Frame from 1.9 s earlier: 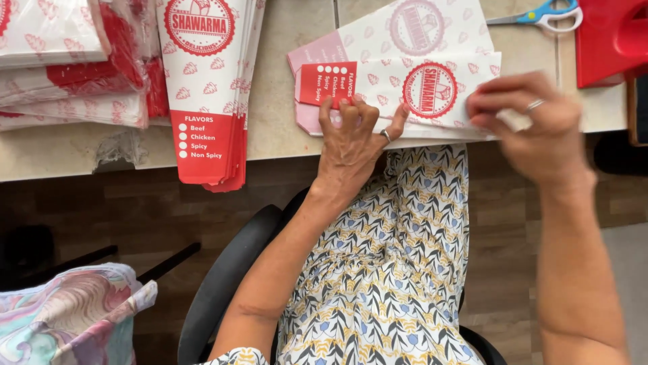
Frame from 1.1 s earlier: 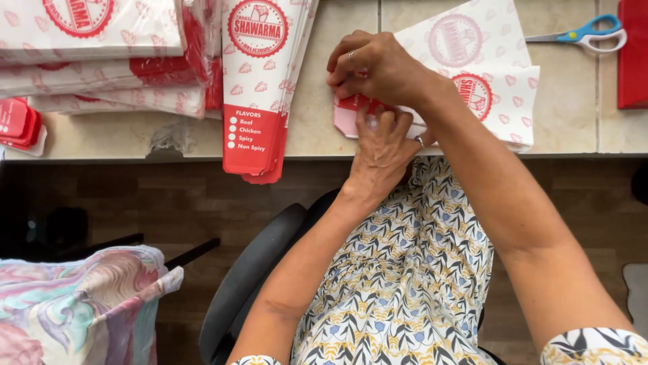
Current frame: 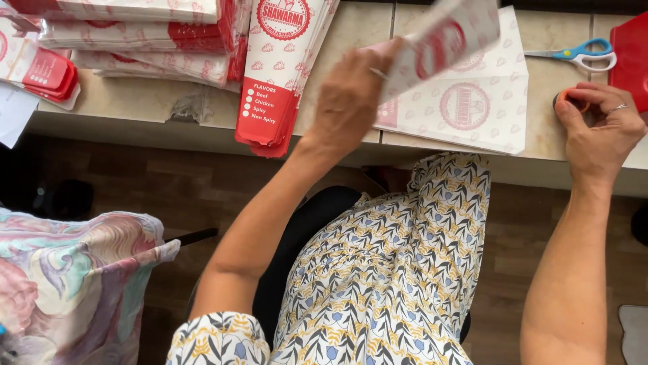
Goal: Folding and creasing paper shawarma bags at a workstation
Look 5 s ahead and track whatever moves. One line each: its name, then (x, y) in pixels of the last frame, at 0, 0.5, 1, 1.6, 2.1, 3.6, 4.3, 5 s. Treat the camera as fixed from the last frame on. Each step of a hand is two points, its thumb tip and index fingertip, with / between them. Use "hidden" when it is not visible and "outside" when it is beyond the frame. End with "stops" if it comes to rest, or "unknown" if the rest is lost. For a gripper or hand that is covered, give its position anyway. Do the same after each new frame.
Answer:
red and white paper shawarma bag: (410, 65) (286, 59) (282, 51) stops
left hand: (373, 70)/(388, 45) (307, 106)/(255, 71) (315, 100)/(253, 76) (400, 132)/(396, 118) (400, 130)/(396, 121) (406, 118)/(392, 118) (400, 120)/(391, 119) (365, 108)/(356, 110)
right hand: (557, 98)/(570, 90) (557, 95)/(569, 91) (559, 85)/(575, 94) (451, 136)/(459, 131) (452, 135)/(459, 131) (456, 126)/(461, 131) (402, 121)/(408, 123) (408, 118)/(411, 119)

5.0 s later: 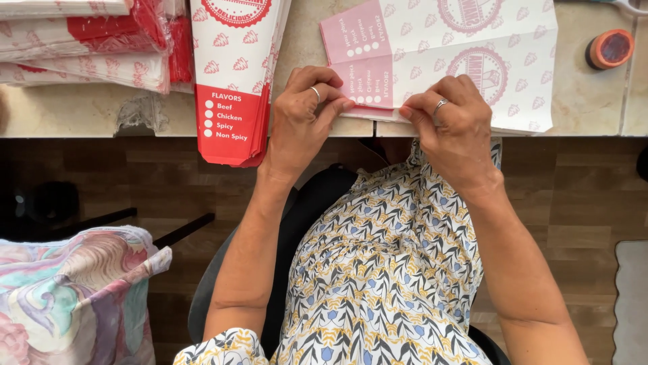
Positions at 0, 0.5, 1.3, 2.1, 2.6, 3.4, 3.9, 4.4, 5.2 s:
small round orange cap: (610, 50) (610, 50) (610, 50) (610, 50) (610, 50) (610, 50) (610, 50) (610, 50) (549, 121)
left hand: (351, 98)/(340, 101) (352, 94)/(339, 98) (365, 119)/(374, 105) (399, 161)/(413, 106) (389, 164)/(412, 105) (403, 161)/(426, 106) (400, 154)/(425, 106) (401, 154)/(425, 106) (404, 144)/(423, 104)
right hand: (405, 102)/(409, 104) (403, 105)/(414, 100) (414, 100)/(418, 99) (445, 107)/(451, 102) (472, 108)/(482, 107) (482, 112)/(503, 113) (502, 111)/(526, 97) (587, 93)/(593, 74) (527, 127)/(549, 105)

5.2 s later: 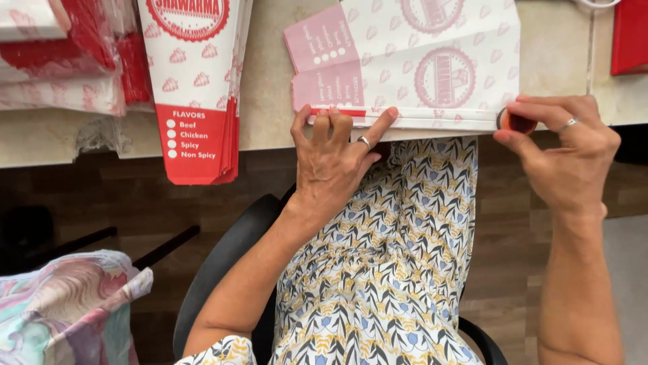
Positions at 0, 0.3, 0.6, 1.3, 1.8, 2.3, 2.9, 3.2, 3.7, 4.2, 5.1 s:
red and white paper shawarma bag: (407, 51) (407, 51) (407, 51) (407, 51) (407, 51) (407, 51) (407, 51) (407, 51) (406, 53) (402, 36) (413, 36)
small round orange cap: (516, 120) (449, 120) (469, 120) (380, 119) (348, 110) (297, 103) (285, 102) (363, 109) (267, 89) (265, 83) (265, 83)
left hand: (379, 149)/(392, 110) (370, 131)/(392, 110) (379, 145)/(392, 110) (330, 122)/(349, 104) (376, 143)/(356, 104) (317, 112)/(305, 96) (293, 109)/(285, 89) (376, 125)/(377, 105) (275, 103)/(281, 67) (377, 141)/(373, 126) (396, 134)/(380, 96)
right hand: (496, 126)/(515, 104) (432, 131)/(442, 108) (448, 128)/(463, 106) (367, 141)/(390, 78) (395, 130)/(406, 113) (401, 119)/(403, 118) (404, 120)/(406, 118) (404, 123)/(405, 119) (407, 116)/(413, 120) (393, 94)/(406, 102) outside

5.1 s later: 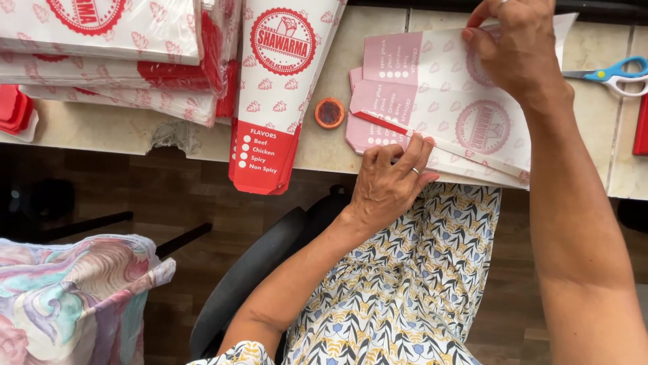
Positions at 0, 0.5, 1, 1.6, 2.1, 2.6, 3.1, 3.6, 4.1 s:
red and white paper shawarma bag: (461, 89) (458, 118) (460, 121) (463, 121) (462, 122) (461, 122) (458, 121) (454, 127) (459, 117)
small round orange cap: (329, 114) (329, 114) (329, 114) (329, 114) (329, 114) (329, 114) (329, 114) (329, 114) (425, 107)
left hand: (438, 174)/(430, 140) (437, 173)/(431, 141) (393, 123)/(392, 127) (394, 120)/(394, 123) (393, 115)/(396, 126) (393, 120)/(400, 130) (437, 162)/(444, 129) (382, 132)/(376, 100) (444, 189)/(438, 143)
right hand: (465, 34)/(474, 25) (443, 144)/(445, 146) (442, 144)/(445, 146) (503, 164)/(504, 165) (503, 165)/(504, 168) (509, 164)/(506, 165) (474, 181)/(486, 163) (360, 130)/(370, 118) (413, 110)/(417, 97)

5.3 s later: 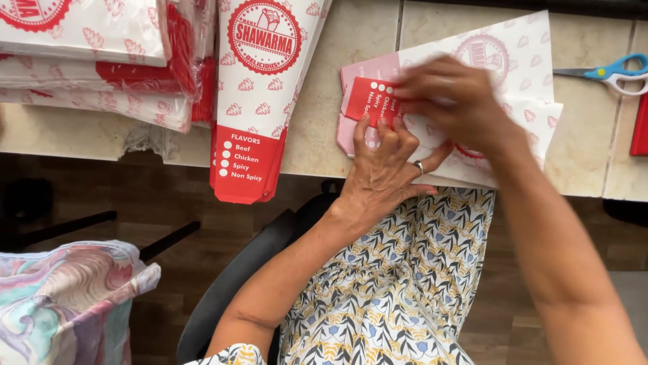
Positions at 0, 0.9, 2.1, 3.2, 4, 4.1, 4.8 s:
red and white paper shawarma bag: (451, 120) (460, 124) (462, 126) (440, 126) (439, 131) (442, 133) (444, 135)
small round orange cap: (405, 93) (528, 176) (598, 157) (515, 111) (387, 94) (459, 101) (600, 147)
left hand: (434, 193)/(449, 141) (440, 193)/(454, 142) (429, 205)/(460, 140) (402, 167)/(461, 164) (409, 177)/(463, 167) (433, 184)/(463, 166) (425, 151)/(475, 145)
right hand: (401, 108)/(396, 94) (517, 177)/(525, 173) (515, 176)/(520, 181) (499, 120)/(504, 107) (376, 106)/(373, 94) (449, 112)/(449, 95) (578, 139)/(598, 132)

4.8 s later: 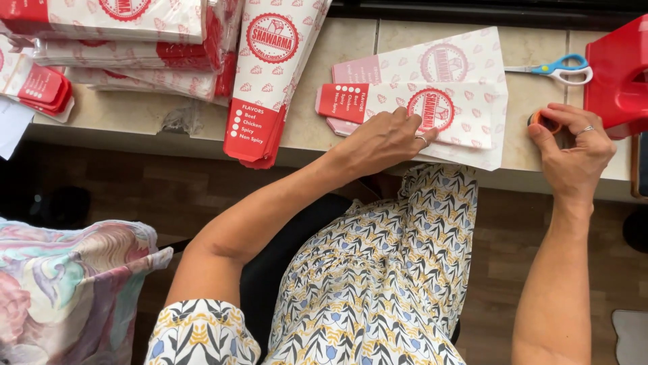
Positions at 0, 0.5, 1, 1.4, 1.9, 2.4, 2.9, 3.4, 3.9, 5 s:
red and white paper shawarma bag: (409, 108) (268, 54) (271, 65) (268, 61) stops
red and white paper shawarma bag: (417, 75) (417, 75) (417, 75) (417, 75) (421, 96) stops
left hand: (400, 130)/(440, 123) (242, 48)/(241, 25) (285, 90)/(265, 69) (297, 90)/(265, 53) (388, 144)/(386, 132) (394, 146)/(385, 135) (394, 144)/(387, 132) (394, 141)/(385, 134) (389, 148)/(384, 133) (391, 130)/(380, 133)
right hand: (530, 120)/(545, 112) (532, 121)/(546, 112) (543, 123)/(549, 114) (552, 120)/(560, 106) (450, 155)/(458, 148) (451, 156)/(457, 151) (451, 155)/(456, 152) (453, 145)/(459, 147) (450, 147)/(457, 149) (429, 154)/(443, 146)

